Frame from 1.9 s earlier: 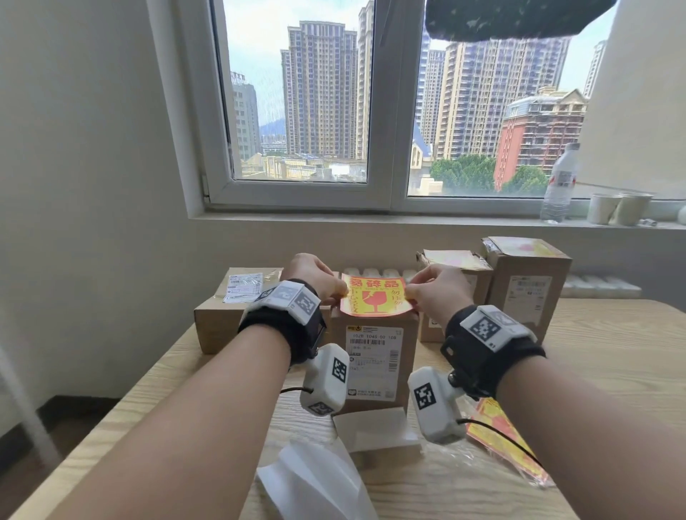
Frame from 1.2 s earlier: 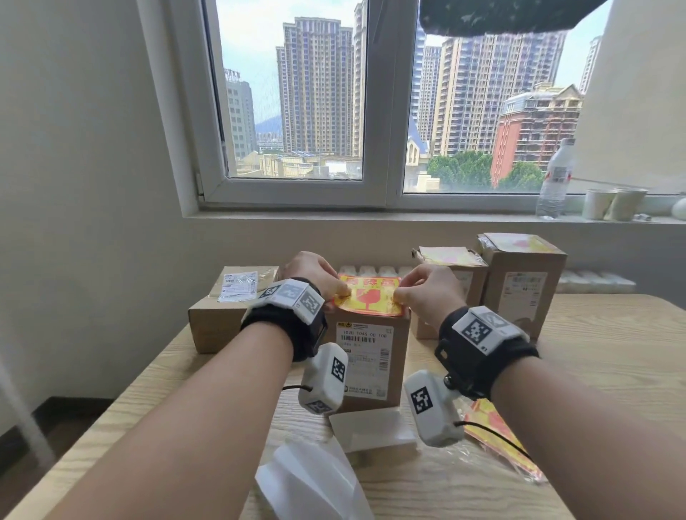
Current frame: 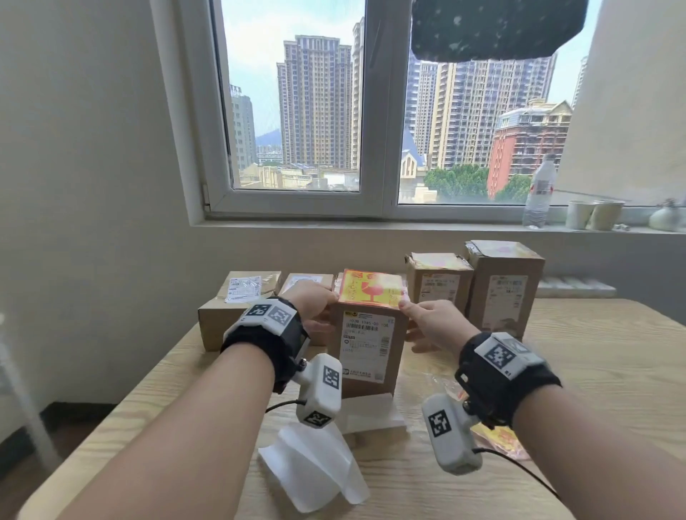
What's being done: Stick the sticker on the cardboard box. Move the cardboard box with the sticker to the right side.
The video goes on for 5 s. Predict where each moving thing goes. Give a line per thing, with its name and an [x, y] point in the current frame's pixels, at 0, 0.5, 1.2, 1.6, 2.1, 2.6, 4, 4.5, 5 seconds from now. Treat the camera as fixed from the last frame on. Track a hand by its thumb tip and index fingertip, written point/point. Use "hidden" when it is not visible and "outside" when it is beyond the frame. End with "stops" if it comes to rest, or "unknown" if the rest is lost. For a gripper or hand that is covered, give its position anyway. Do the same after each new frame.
yellow and red fragile sticker: [372, 288] [380, 247] [378, 257] stops
cardboard box with yellow-marked label: [367, 341] [379, 286] [378, 291] stops
cardboard box with blue-marked label: [304, 283] [304, 283] [304, 283] [304, 283] [304, 283] [304, 283] [304, 283] [306, 305] [315, 333]
left hand: [337, 296]/[345, 299] [354, 257]/[363, 252] [355, 265]/[359, 265] [358, 262]/[363, 266] [352, 262]/[347, 264] [360, 265]/[359, 267] [306, 305]/[316, 300] [297, 303]/[286, 289] [304, 321]/[292, 329]
right hand: [399, 298]/[396, 319] [408, 260]/[402, 268] [405, 270]/[394, 275] [407, 276]/[397, 278] [413, 276]/[404, 286] [446, 281]/[434, 283] [371, 315]/[364, 318] [320, 314]/[323, 299] [338, 333]/[341, 337]

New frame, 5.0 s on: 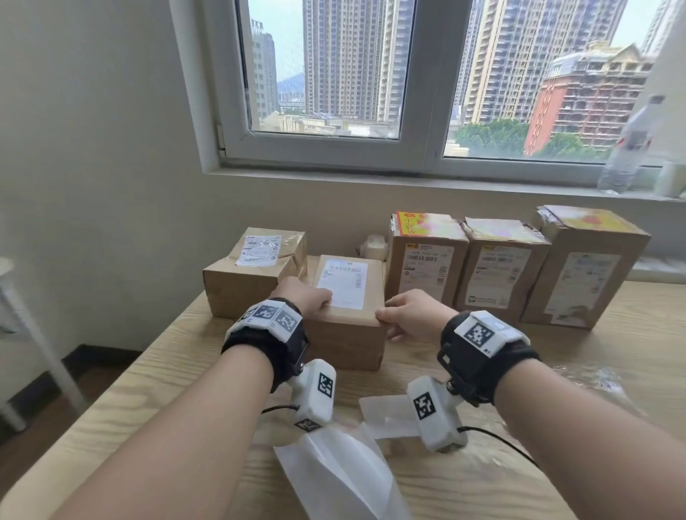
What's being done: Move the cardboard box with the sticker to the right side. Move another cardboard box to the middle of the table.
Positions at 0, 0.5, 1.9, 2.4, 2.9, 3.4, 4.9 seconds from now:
cardboard box with yellow-marked label: [424, 266] [424, 266] [424, 266] [444, 280] [435, 275] stops
cardboard box with blue-marked label: [345, 311] [377, 301] [378, 328] [381, 329] [379, 311] [394, 321] [394, 321]
clear plastic bag of stickers: [587, 388] [587, 388] [587, 388] [587, 388] [587, 388] [587, 388] [549, 434]
left hand: [333, 295]/[317, 303] [351, 340]/[331, 284] [327, 306]/[298, 283] [384, 295]/[371, 238] [385, 294]/[382, 239] [394, 259]/[376, 221] [528, 416]/[517, 413]
right hand: [374, 314]/[376, 317] [411, 340]/[419, 301] [477, 346]/[479, 338] [458, 254]/[443, 219] [423, 242]/[420, 222] [462, 256]/[456, 239] [537, 399]/[545, 408]

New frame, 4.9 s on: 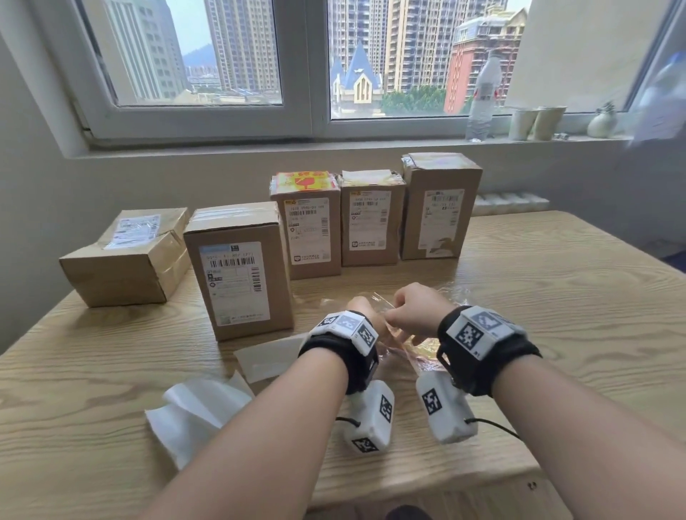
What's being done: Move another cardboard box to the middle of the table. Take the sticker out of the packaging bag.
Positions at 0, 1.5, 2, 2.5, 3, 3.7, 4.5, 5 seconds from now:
clear plastic bag of stickers: [420, 347] [403, 345] [407, 345] [419, 348] [385, 348] stops
yellow and red fragile sticker: hidden hidden [398, 340] [387, 335] [322, 293] [324, 318] stops
left hand: [389, 334]/[383, 334] [353, 318]/[350, 321] [372, 335]/[372, 339] [359, 322]/[357, 320] [307, 297]/[314, 285] [314, 292]/[314, 287] [317, 296]/[312, 286] [311, 303]/[308, 293]
right hand: [387, 317]/[392, 322] [397, 312]/[402, 312] [409, 317]/[415, 332] [414, 325]/[421, 337] [322, 298]/[321, 292] [320, 301]/[314, 296] [316, 296]/[314, 304] [339, 289]/[331, 300]

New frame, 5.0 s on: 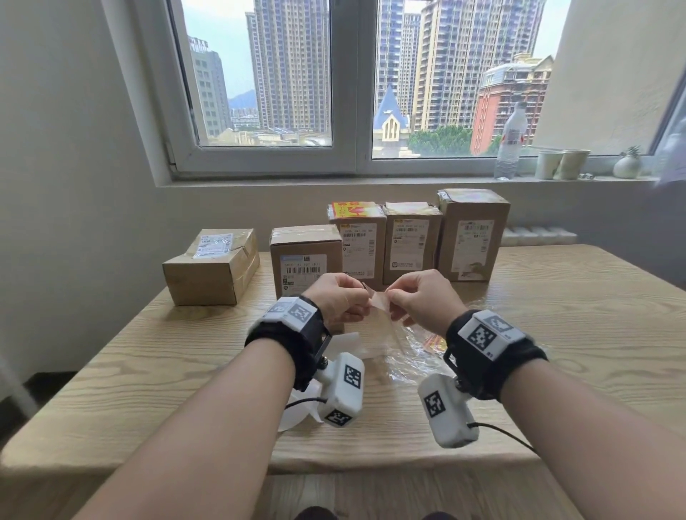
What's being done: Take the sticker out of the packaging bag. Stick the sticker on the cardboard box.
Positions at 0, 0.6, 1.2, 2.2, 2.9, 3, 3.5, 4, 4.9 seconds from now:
yellow and red fragile sticker: [377, 319] [383, 297] [418, 230] [328, 202] [304, 199] [303, 207] [304, 225] [301, 229] [302, 230]
white sticker backing paper: [367, 322] [328, 311] [290, 341] stops
left hand: [369, 303]/[368, 294] [285, 319]/[298, 319] [261, 332]/[253, 334] [303, 213]/[300, 211] [277, 199]/[265, 195] [278, 205]/[269, 204] [280, 223]/[277, 220] [279, 227]/[276, 224] [278, 232]/[288, 220]
right hand: [391, 293]/[384, 302] [422, 275]/[414, 283] [413, 244]/[405, 247] [359, 223]/[373, 192] [331, 201]/[340, 194] [330, 206]/[334, 202] [329, 221]/[326, 221] [323, 225]/[322, 225] [325, 227]/[322, 229]

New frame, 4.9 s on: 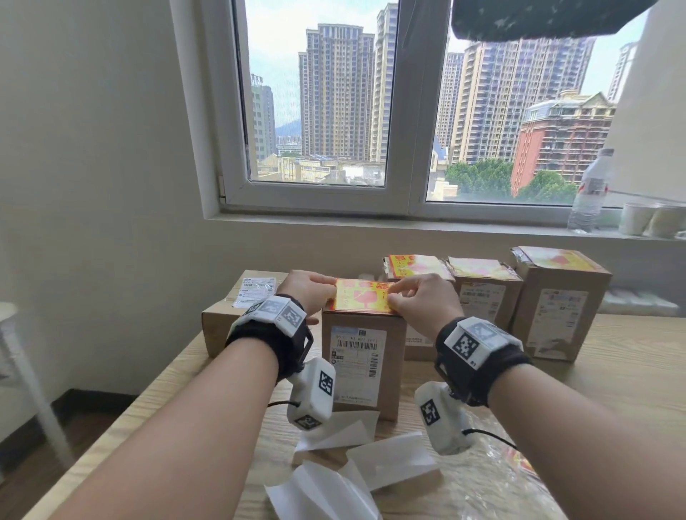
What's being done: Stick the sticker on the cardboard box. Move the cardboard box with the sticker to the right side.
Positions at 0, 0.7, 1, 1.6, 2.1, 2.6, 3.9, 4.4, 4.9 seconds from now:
cardboard box with blue-marked label: [362, 356] [363, 356] [362, 357] [347, 339] [333, 290] [341, 299] [334, 301] stops
dented taped cardboard box: [232, 309] [232, 309] [232, 309] [232, 309] [232, 309] [232, 309] [232, 309] [235, 332] [219, 331]
yellow and red fragile sticker: [361, 296] [366, 296] [365, 297] [350, 281] [336, 245] [342, 257] [346, 265] stops
left hand: [332, 293]/[345, 281] [325, 292]/[339, 285] [328, 291]/[339, 304] [313, 292]/[324, 294] [310, 249]/[313, 253] [314, 261]/[324, 267] [223, 299]/[210, 288] [222, 319]/[204, 335] [203, 332]/[186, 335]
right hand: [388, 294]/[384, 294] [402, 288]/[395, 280] [400, 290]/[403, 283] [383, 289]/[379, 300] [364, 257]/[359, 277] [366, 269]/[356, 283] [284, 309]/[273, 322] [274, 319]/[275, 336] [267, 337]/[270, 342]

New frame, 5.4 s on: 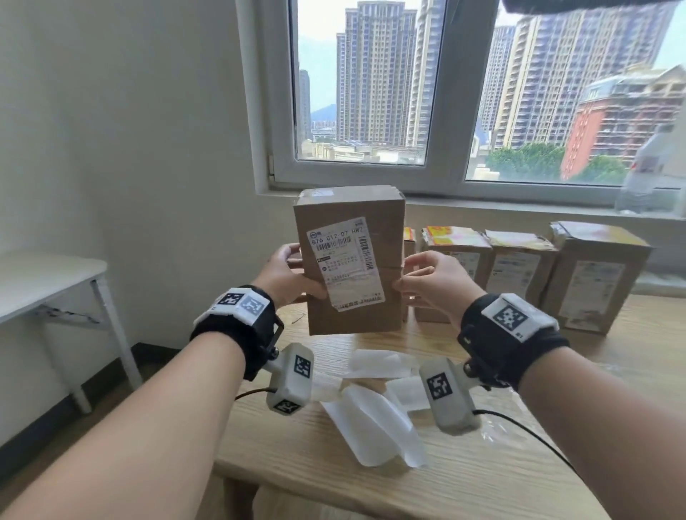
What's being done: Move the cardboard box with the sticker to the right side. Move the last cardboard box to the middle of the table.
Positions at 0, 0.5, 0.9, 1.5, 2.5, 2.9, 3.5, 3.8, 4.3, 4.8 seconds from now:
dented taped cardboard box: [352, 261] [440, 291] [428, 303] stops
clear plastic bag of stickers: [509, 418] [509, 418] [509, 418] [509, 418] [567, 409] [596, 415] [605, 417] [600, 416] stops
left hand: [322, 297]/[310, 251] [407, 315]/[391, 272] [389, 326]/[384, 289] [375, 303]/[376, 299] [480, 379]/[507, 380] [534, 399]/[535, 395] [561, 406]/[565, 403] [592, 412]/[555, 400] [578, 423]/[551, 409] [546, 396]/[540, 396]
right hand: [392, 286]/[401, 266] [466, 318]/[473, 310] [453, 326]/[459, 319] [501, 333]/[499, 329] [538, 366]/[545, 383] [583, 388]/[581, 403] [601, 414]/[572, 402] [603, 425]/[576, 401] [591, 431]/[570, 399] [604, 443]/[587, 403]

